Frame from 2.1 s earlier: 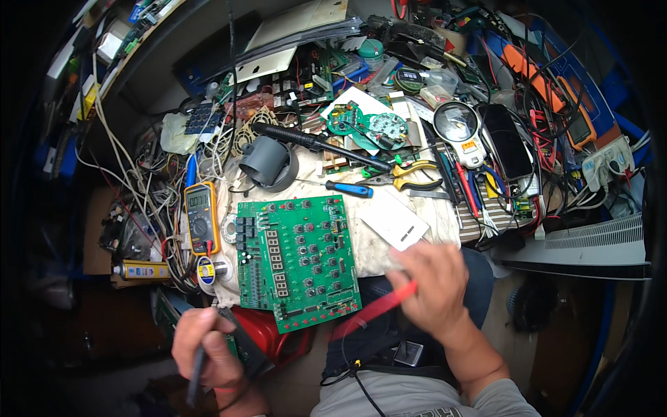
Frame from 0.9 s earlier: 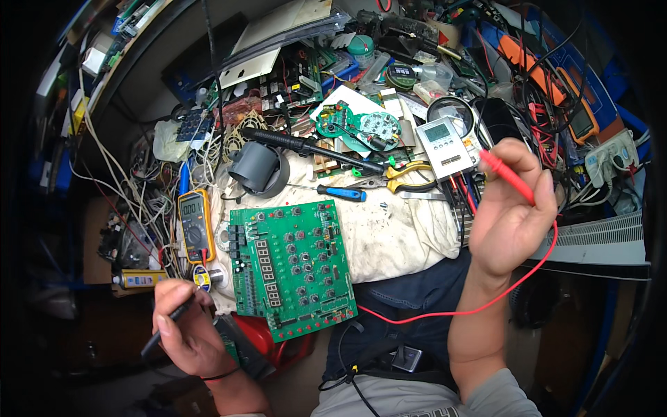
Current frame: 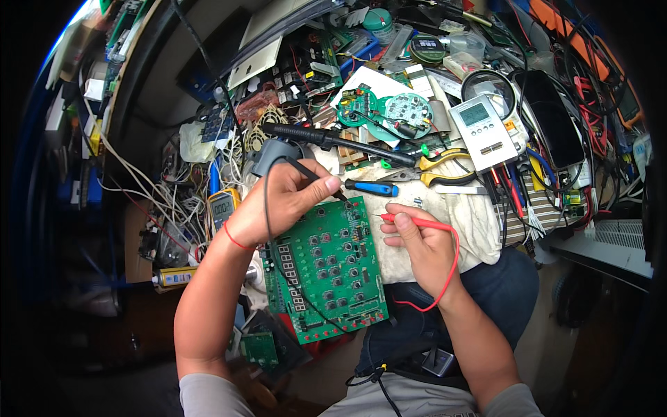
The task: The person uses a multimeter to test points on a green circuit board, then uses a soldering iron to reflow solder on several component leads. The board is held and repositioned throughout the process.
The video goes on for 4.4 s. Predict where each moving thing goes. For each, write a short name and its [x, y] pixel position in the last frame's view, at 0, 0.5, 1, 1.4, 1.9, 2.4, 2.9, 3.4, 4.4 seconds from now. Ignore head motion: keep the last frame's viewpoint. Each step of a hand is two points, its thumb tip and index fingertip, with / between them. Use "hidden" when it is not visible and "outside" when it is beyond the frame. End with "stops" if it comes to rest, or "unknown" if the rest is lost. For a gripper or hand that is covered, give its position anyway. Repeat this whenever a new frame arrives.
red multimeter probe: [415, 222] [409, 214] [405, 213] [403, 220] [402, 220] [403, 220] [403, 225] [403, 227] [405, 220]
black multimeter probe: [315, 177] [325, 184] [329, 182] [331, 180] [335, 180] [336, 180] [336, 181] [336, 181] [344, 184]
left hand: [335, 180]/[328, 190] [350, 192]/[339, 200] [354, 192]/[341, 199] [356, 193]/[344, 196] [359, 192]/[348, 195] [359, 195]/[349, 197] [358, 196]/[346, 198] [357, 197]/[346, 197] [362, 199]/[354, 195]
right hand: [399, 214]/[387, 207] [395, 203]/[381, 202] [384, 210]/[378, 203] [382, 217]/[378, 210] [385, 216]/[378, 211] [383, 219]/[378, 214] [380, 224]/[378, 220] [380, 226]/[380, 221] [385, 219]/[376, 218]

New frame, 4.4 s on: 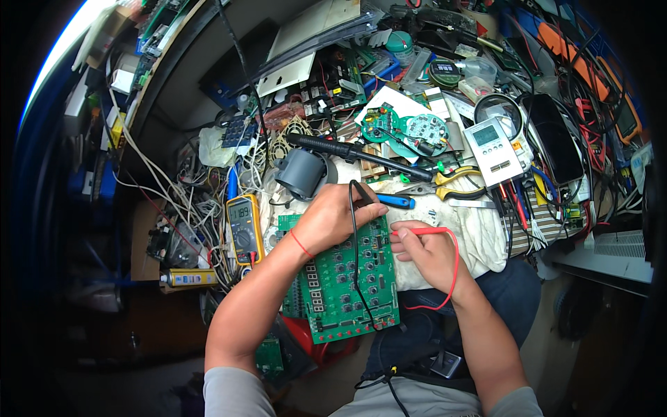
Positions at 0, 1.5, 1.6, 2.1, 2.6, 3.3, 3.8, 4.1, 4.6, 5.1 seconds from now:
black multimeter probe: [365, 195] [367, 197] [368, 199] [368, 202] [375, 201] [374, 202] [370, 203] [368, 206] stops
left hand: [381, 210]/[373, 206] [387, 216]/[373, 217] [387, 217]/[374, 217] [384, 221]/[375, 217] [389, 219]/[378, 215] [390, 219]/[379, 216] [389, 218]/[376, 215] [383, 225]/[374, 221] [383, 229]/[376, 223] [388, 228]/[379, 221]

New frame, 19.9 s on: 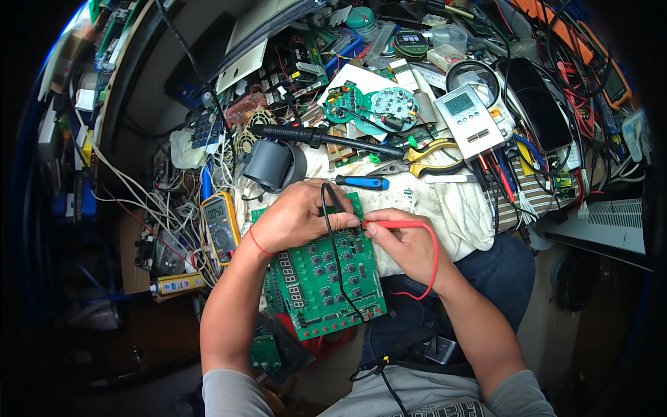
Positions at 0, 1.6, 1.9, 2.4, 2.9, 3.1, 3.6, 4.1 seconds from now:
red multimeter probe: [394, 224] [397, 224] [396, 224] [399, 220] [422, 235] [407, 322] [547, 307] [546, 252]
black multimeter probe: [335, 199] [338, 199] [336, 198] [335, 199] [293, 237] [372, 253] [543, 274] hidden
left hand: [353, 224]/[347, 220] [358, 225]/[350, 215] [356, 224]/[350, 216] [354, 224]/[346, 217] [329, 245]/[325, 225] [348, 288]/[343, 276] [340, 303]/[326, 286] [189, 253]/[190, 246]
right hand: [370, 228]/[366, 220] [373, 229]/[370, 221] [370, 230]/[369, 220] [373, 222]/[370, 217] [389, 228]/[377, 208] [383, 303]/[350, 289] [539, 269]/[540, 258] [556, 274]/[554, 244]

